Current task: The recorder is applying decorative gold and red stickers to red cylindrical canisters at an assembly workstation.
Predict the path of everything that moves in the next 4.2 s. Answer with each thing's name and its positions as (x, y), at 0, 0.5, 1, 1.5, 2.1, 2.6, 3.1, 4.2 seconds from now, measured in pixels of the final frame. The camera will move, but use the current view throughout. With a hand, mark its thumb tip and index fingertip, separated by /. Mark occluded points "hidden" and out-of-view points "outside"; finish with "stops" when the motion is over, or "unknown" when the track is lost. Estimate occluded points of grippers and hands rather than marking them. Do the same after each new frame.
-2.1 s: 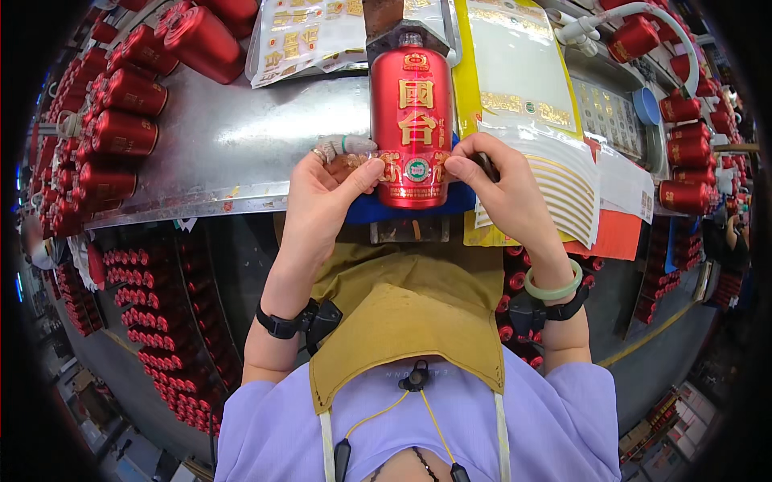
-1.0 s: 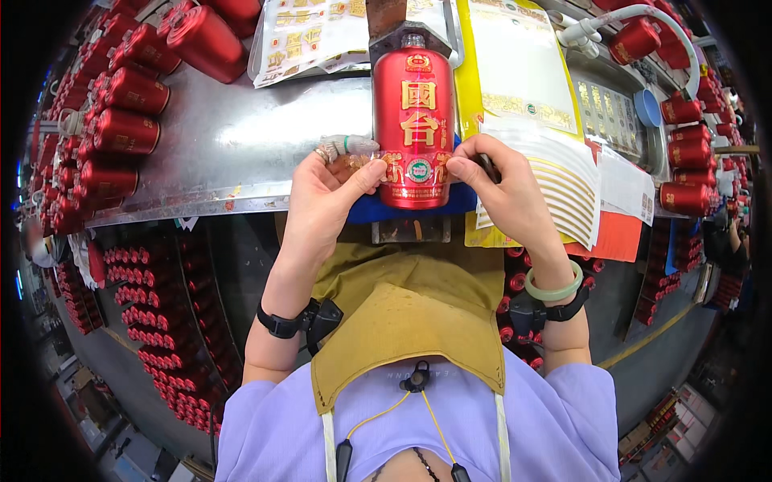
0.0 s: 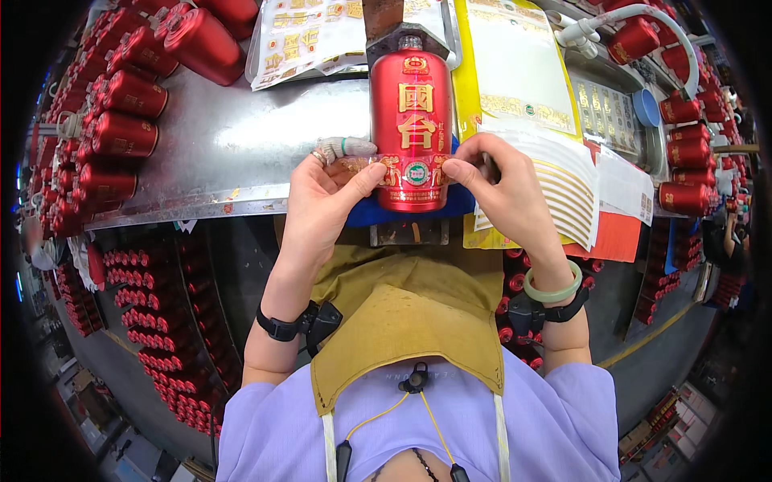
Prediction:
dark green scraper: (486, 167) (496, 155) (489, 161) (481, 167) (469, 173) (468, 180) (479, 163) (428, 173)
gold dragon band sticker: (415, 174) (420, 173) (420, 174) (409, 172) (404, 171) (395, 171) (408, 170) hidden
left hand: (379, 166)/(370, 147) (368, 165)/(358, 139) (420, 228)/(390, 165) (405, 201)/(383, 147) (393, 202)/(380, 158) (415, 207)/(433, 158) (409, 196)/(362, 119) (352, 147)/(370, 107)
right hand: (452, 163)/(463, 162) (491, 153)/(491, 130) (413, 204)/(455, 122) (430, 178)/(457, 128) (426, 169)/(441, 133) (467, 150)/(467, 125) (479, 154)/(481, 134) (433, 155)/(436, 134)

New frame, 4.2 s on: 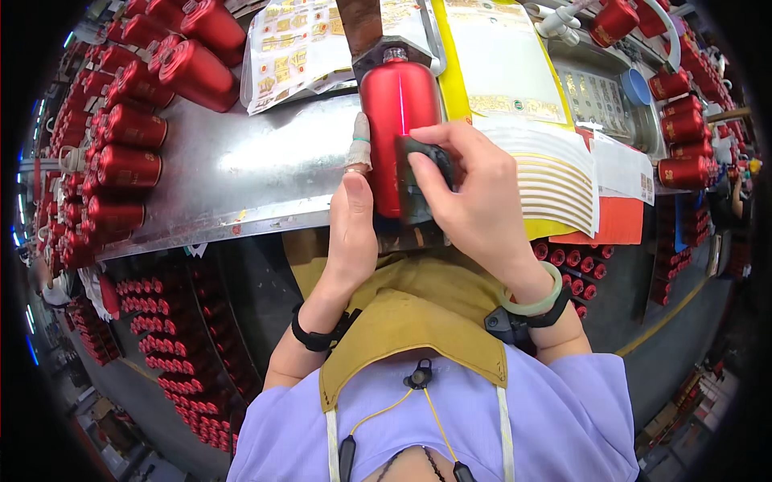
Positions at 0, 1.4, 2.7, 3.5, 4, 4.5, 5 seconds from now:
dark green scraper: (421, 178) (418, 116) (418, 218) (493, 114) (440, 118) stops
left hand: (345, 161)/(360, 121) (402, 204)/(348, 146) (394, 206)/(388, 176) (425, 201)/(432, 177) (417, 202)/(363, 148) (405, 200)/(353, 149) (405, 204)/(349, 143)
right hand: (424, 160)/(425, 140) (431, 127)/(432, 111) (443, 228)/(432, 221) (488, 119)/(499, 96) (453, 128)/(449, 115) (402, 226)/(394, 216) (430, 181)/(420, 175)

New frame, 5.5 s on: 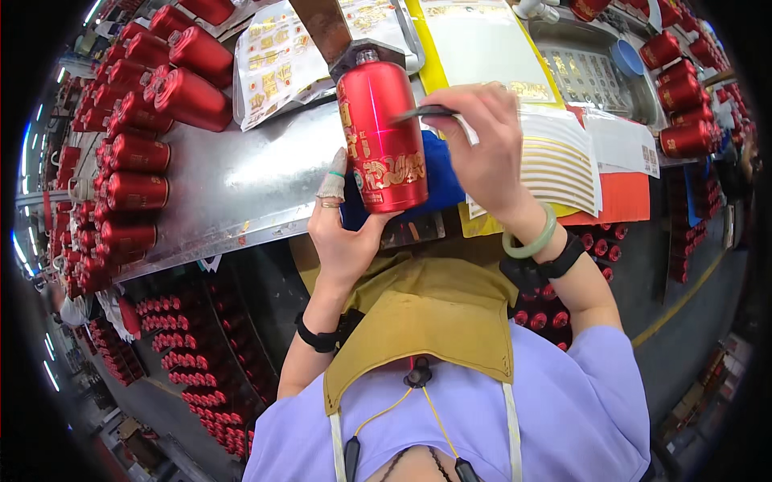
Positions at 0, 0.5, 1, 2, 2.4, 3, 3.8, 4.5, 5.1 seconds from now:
dark green scraper: (422, 114) (389, 243) (474, 140) hidden hidden (491, 199) (468, 199) stops
gold dragon band sticker: (388, 172) (387, 172) (387, 169) (392, 168) (391, 166) (401, 163) stops
thin gold strip sticker: hidden hidden hidden hidden (488, 106) (423, 190) (406, 202) stops
right hand: (435, 113)/(431, 109) (413, 238)/(402, 241) (469, 150)/(476, 121) (503, 106)/(508, 102) (505, 113)/(508, 104) (440, 197)/(447, 190) (424, 199)/(433, 199) stops

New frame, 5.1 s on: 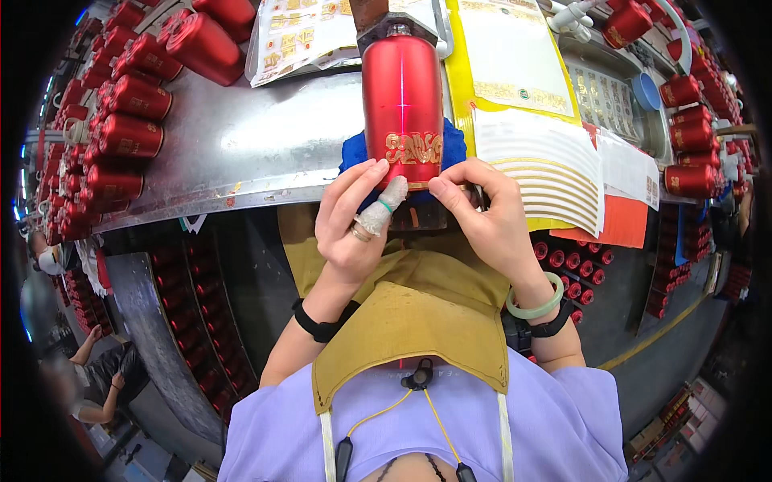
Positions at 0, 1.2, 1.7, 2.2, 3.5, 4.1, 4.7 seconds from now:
dark green scraper: (478, 194) (476, 193) (496, 190) (497, 192) (498, 191) (496, 192) (491, 188)
gold dragon band sticker: (413, 148) (412, 149) (404, 149) (411, 152) (403, 149) (392, 150) (373, 144)
left hand: (395, 193)/(392, 174) (393, 186)/(395, 174) (389, 183)/(382, 167) (385, 185)/(374, 165) (396, 186)/(390, 168) (396, 184)/(385, 161) (395, 184)/(403, 169)
right hand: (434, 185)/(439, 188) (436, 185)/(440, 186) (455, 184)/(460, 184) (456, 185)/(462, 185) (455, 185)/(461, 184) (454, 187)/(461, 185) (448, 183)/(455, 181)

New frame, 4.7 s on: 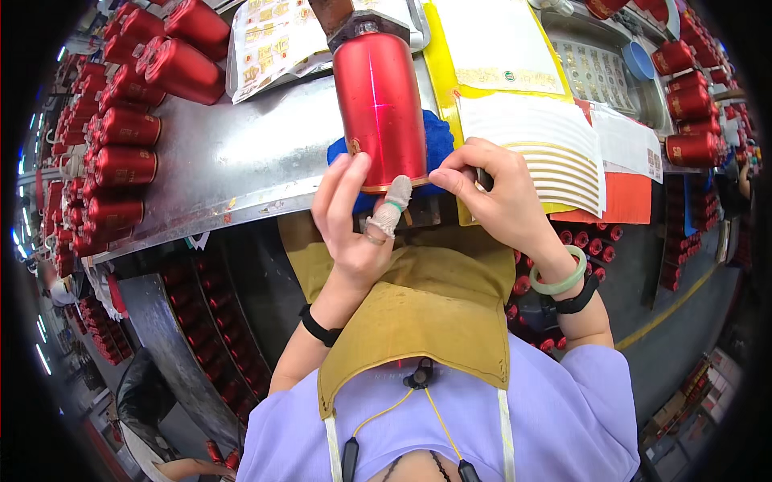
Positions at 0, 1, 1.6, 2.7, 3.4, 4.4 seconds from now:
dark green scraper: (482, 178) (479, 173) (454, 173) (418, 212) (435, 202) (486, 210)
gold dragon band sticker: (355, 147) (405, 145) (406, 145) (409, 143) (386, 149) (357, 148)
thin gold strip sticker: (416, 182) (403, 186) (397, 187) hidden (386, 187) (395, 186)
left hand: (383, 185)/(386, 170) (371, 186)/(372, 174) (369, 188)/(365, 171) (377, 182)/(376, 148) (382, 182)/(355, 144) (429, 201)/(372, 140)
right hand: (436, 178)/(445, 175) (430, 169)/(444, 171) (406, 179)/(423, 178) (422, 179)/(423, 170) (431, 175)/(433, 172) (476, 214)/(493, 198)

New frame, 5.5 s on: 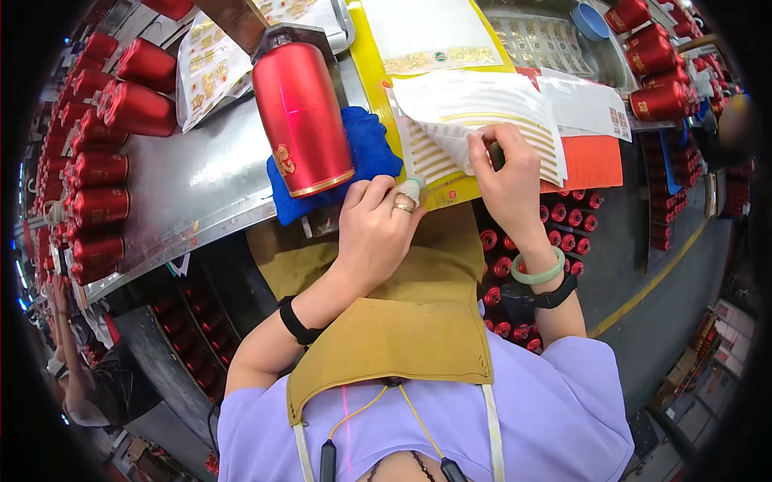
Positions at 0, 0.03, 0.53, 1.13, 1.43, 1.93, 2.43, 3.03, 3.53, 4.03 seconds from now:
dark green scraper: (496, 155) (497, 156) (501, 155) (501, 165) (511, 174) hidden hidden hidden hidden hidden
narrow gold strip scrap: hidden hidden hidden (467, 192) (467, 196) (392, 225) (551, 58) hidden hidden hidden
left hand: (416, 214)/(411, 193) (417, 215)/(412, 192) (430, 217)/(440, 192) (440, 227)/(450, 210) (433, 235)/(447, 214) (383, 269)/(388, 251) (270, 178)/(255, 155) (235, 172)/(221, 150) (246, 161)/(214, 138) (349, 181)/(260, 121)
right hand: (473, 140)/(481, 143) (474, 141)/(482, 143) (477, 139)/(486, 143) (470, 151)/(478, 149) (482, 163)/(485, 159) (414, 227)/(416, 225) (586, 77)/(573, 69) (573, 114)/(574, 114) (624, 134)/(630, 142) (533, 61)/(536, 59)

